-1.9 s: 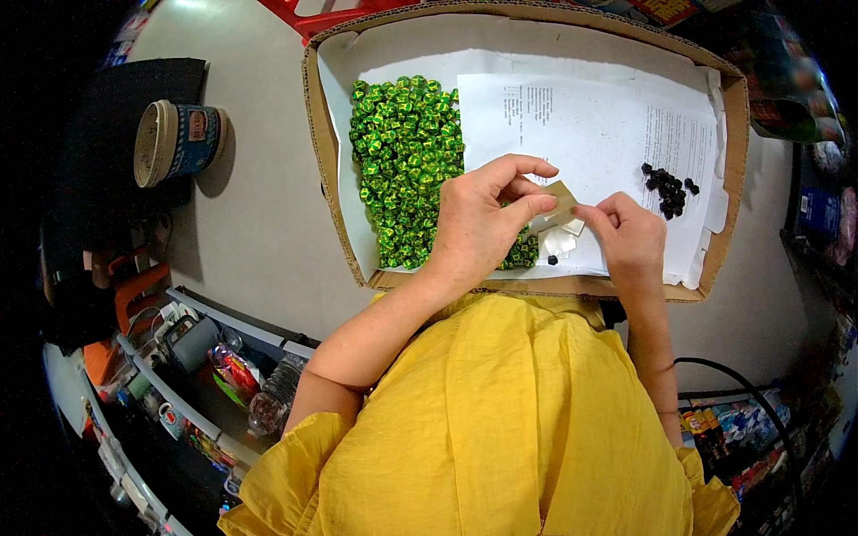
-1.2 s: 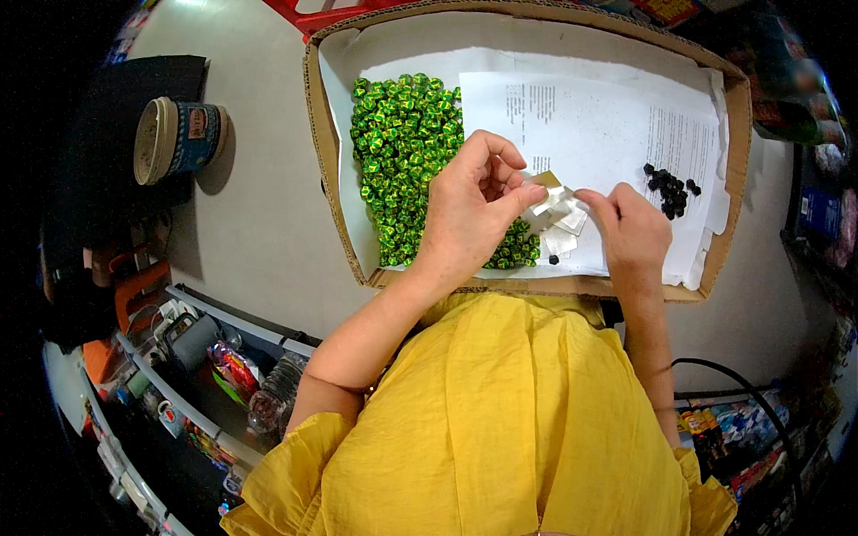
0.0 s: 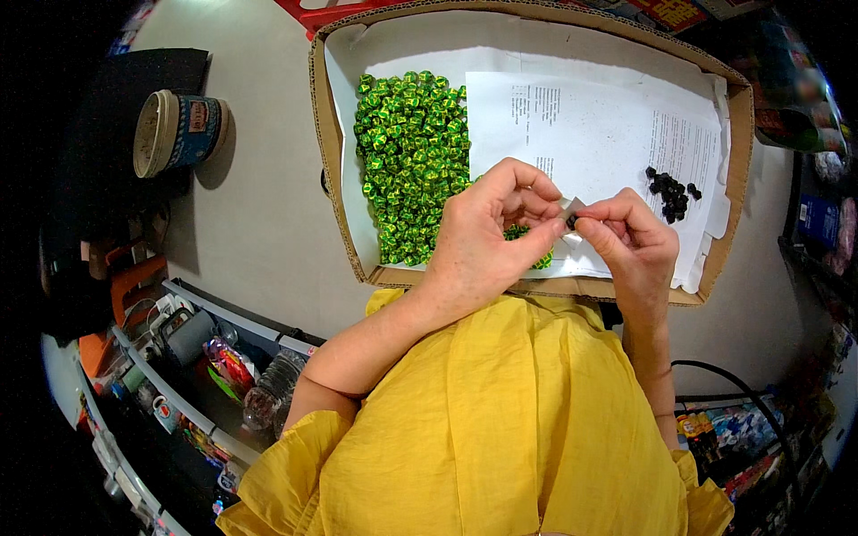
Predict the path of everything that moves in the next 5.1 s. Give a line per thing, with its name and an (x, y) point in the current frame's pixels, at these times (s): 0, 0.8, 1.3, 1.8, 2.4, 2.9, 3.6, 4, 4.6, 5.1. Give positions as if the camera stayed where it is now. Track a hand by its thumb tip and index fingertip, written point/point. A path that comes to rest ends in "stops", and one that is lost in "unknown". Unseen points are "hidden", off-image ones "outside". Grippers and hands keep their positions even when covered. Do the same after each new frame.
green and gold foil wrapper: (570, 216) (567, 240) (567, 243) (560, 246) (571, 238) (570, 241) (560, 257) (555, 262) (555, 252) (562, 239)
small black pellet: (571, 222) (566, 237) (570, 247) (558, 245) (570, 247) (570, 247) (553, 263) hidden hidden hidden
left hand: (562, 224)/(549, 196) (556, 237)/(540, 195) (550, 247)/(540, 204) (548, 246)/(538, 199) (557, 255)/(550, 212) (565, 271)/(561, 199) (541, 269)/(543, 199) (539, 269)/(539, 220) (534, 264)/(545, 241) (534, 264)/(538, 241)
right hand: (579, 226)/(586, 216) (586, 264)/(587, 247) (577, 261)/(588, 239) (578, 287)/(587, 253) (573, 263)/(595, 251) (577, 264)/(599, 248) (565, 265)/(569, 238) (574, 270)/(568, 259) (578, 300)/(564, 276) (579, 253)/(575, 226)

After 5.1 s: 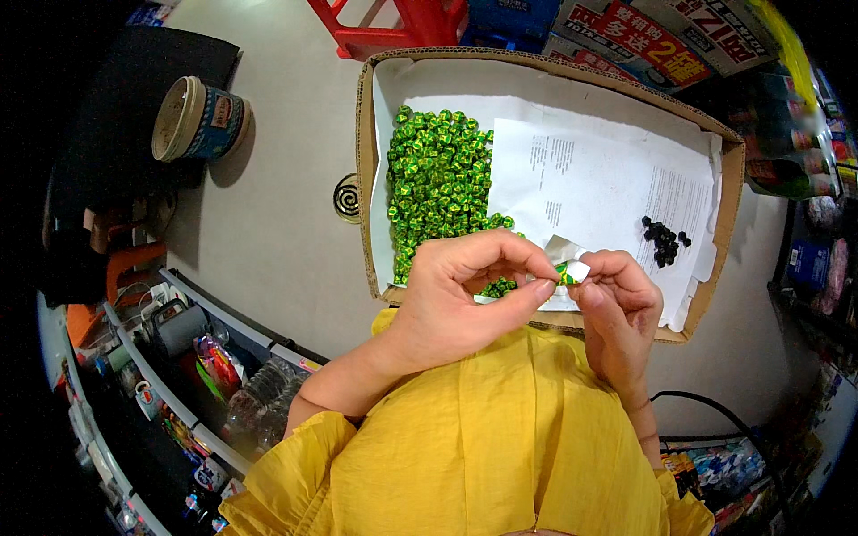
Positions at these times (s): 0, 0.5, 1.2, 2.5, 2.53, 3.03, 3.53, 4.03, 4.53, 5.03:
green and gold foil wrapper: (567, 273) (562, 270) (559, 290) (559, 276) (558, 276) (558, 287) (561, 295) (567, 300) (561, 303) (555, 303)
left hand: (542, 293)/(548, 273) (552, 290)/(530, 233) (550, 305)/(540, 231) (544, 290)/(540, 233) (543, 289)/(539, 233) (548, 296)/(555, 263) (541, 297)/(553, 280) (539, 300)/(549, 293) (536, 315)/(535, 312) (535, 314)/(538, 314)
right hand: (580, 287)/(578, 263) (569, 284)/(579, 266) (565, 298)/(571, 282) (564, 286)/(565, 263) (562, 285)/(564, 263) (565, 301)/(565, 290) (568, 305)/(580, 299) (561, 318)/(572, 308) (560, 343)/(561, 325) (566, 330)/(562, 326)

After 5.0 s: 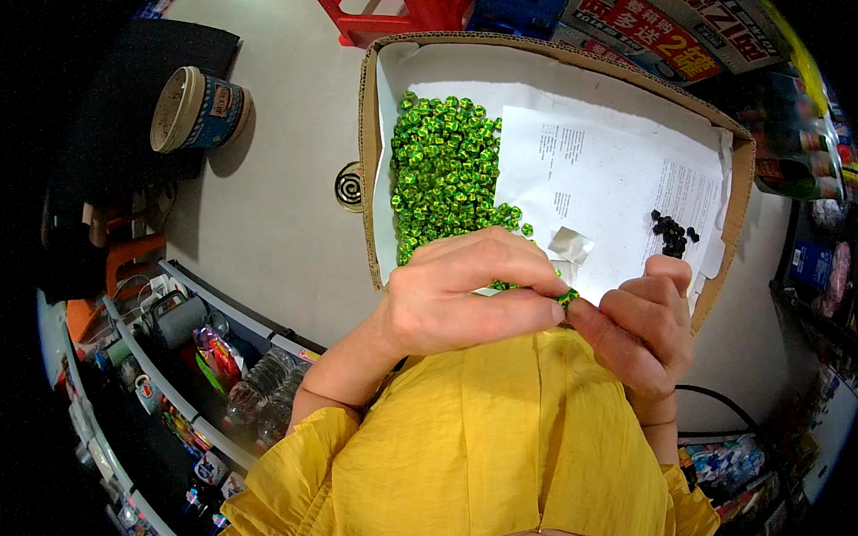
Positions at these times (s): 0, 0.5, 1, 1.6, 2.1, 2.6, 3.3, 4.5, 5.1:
green and gold foil wrapper: (567, 297) (580, 288) (565, 286) (561, 267) (563, 288) (553, 292) (554, 297) (554, 310) (565, 322)
left hand: (547, 308)/(550, 310) (545, 294)/(562, 284) (554, 301)/(558, 277) (542, 260)/(546, 247) (549, 300)/(544, 280) (541, 287)/(519, 211) (541, 301)/(512, 247) (542, 313)/(533, 256) (546, 332)/(548, 325)
right hand: (577, 326)/(574, 322) (570, 310)/(591, 297) (579, 281)/(581, 282) (563, 281)/(572, 257) (553, 309)/(578, 292) (554, 307)/(560, 281) (553, 322)/(567, 287) (567, 323)/(576, 293) (568, 330)/(579, 334)

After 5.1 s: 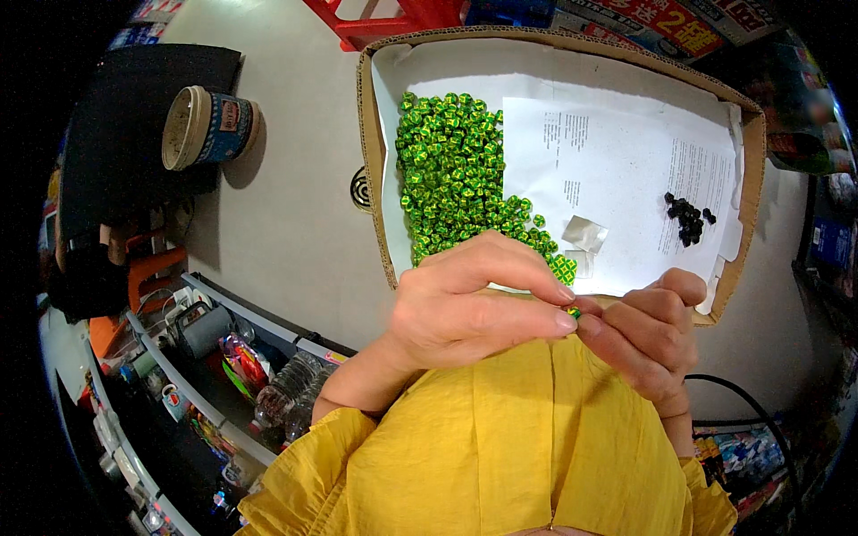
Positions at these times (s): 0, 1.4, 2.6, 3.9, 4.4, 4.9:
green and gold foil wrapper: (572, 314) (597, 313) (530, 254) hidden hidden hidden
green and gold foil wrapper: (585, 234) (585, 234) (585, 234) (596, 224) (599, 237) (608, 238)
left hand: (554, 324)/(554, 318) (572, 348)/(568, 267) (516, 256)/(516, 234) (578, 228)/(583, 212) (575, 239)/(579, 225) (591, 233)/(592, 217)
right hand: (580, 322)/(587, 325) (579, 316)/(605, 302) (612, 259)/(614, 247) (600, 230)/(612, 221) (620, 235)/(615, 229) (621, 232)/(618, 234)

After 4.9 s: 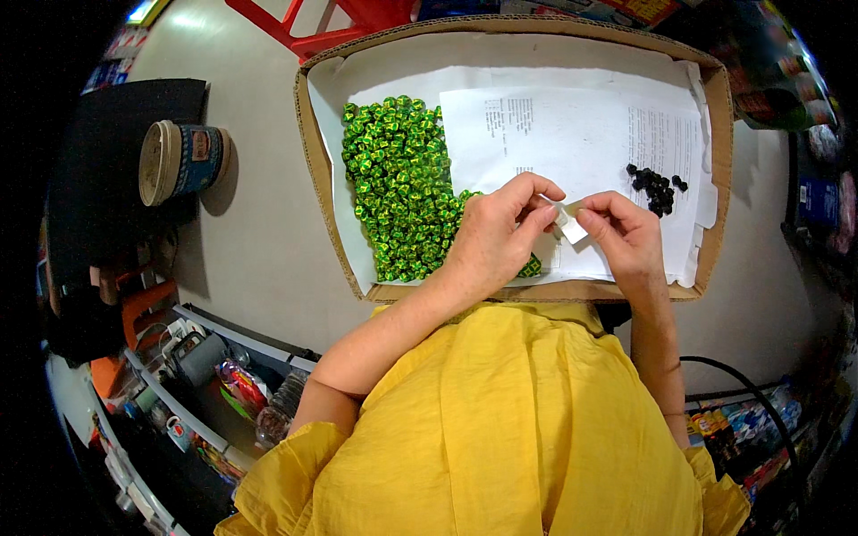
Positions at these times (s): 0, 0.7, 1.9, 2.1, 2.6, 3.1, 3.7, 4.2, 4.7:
green and gold foil wrapper: (568, 221) (563, 237) (556, 238) (558, 245) (557, 254) (561, 253) (562, 251) (558, 251) (549, 266)
small black pellet: hidden hidden (555, 239) (556, 246) (557, 255) (558, 256) (557, 257) (556, 257) hidden
left hand: (551, 217)/(551, 201) (553, 228)/(544, 195) (545, 238)/(540, 204) (545, 246)/(540, 211) (544, 258)/(538, 217) (544, 259)/(535, 215) (550, 265)/(536, 228) (548, 275)/(535, 224) (540, 275)/(531, 223)
right hand: (584, 212)/(582, 216) (639, 184)/(645, 174) (583, 263)/(585, 245) (578, 276)/(572, 263) (565, 297)/(571, 269) (576, 290)/(570, 272) (563, 263)/(578, 244) (564, 263)/(570, 257) (561, 277)/(563, 258)

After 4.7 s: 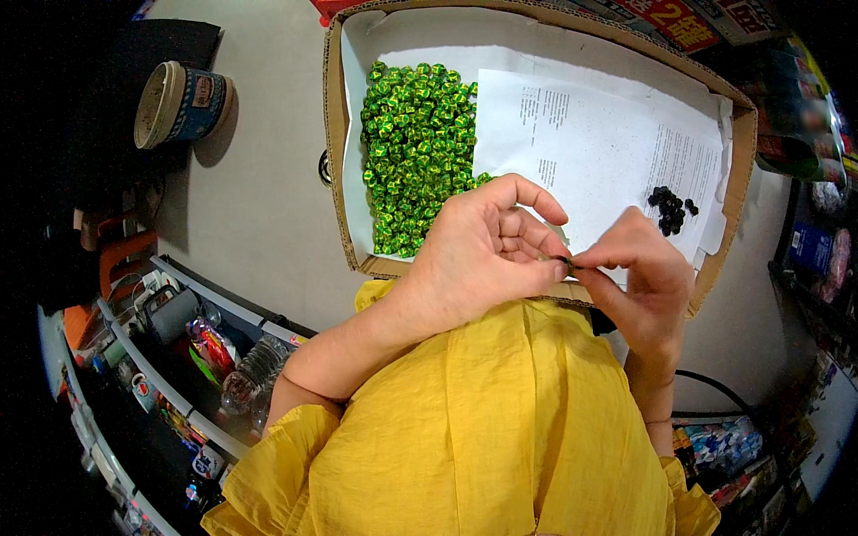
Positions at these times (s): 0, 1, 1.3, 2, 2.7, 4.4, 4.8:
green and gold foil wrapper: (570, 264) (580, 243) (585, 236) (584, 252) (577, 237) (595, 281) hidden
left hand: (560, 272)/(557, 218) (560, 250)/(554, 210) (569, 245)/(558, 200) (564, 254)/(549, 195) (563, 262)/(549, 202) (577, 276)/(575, 267) (567, 245)/(569, 236)
right hand: (577, 276)/(585, 259) (580, 276)/(593, 255) (588, 248)/(598, 234) (587, 266)/(598, 243) (587, 255)/(601, 252) (594, 283)/(601, 272) (585, 256)/(588, 258)

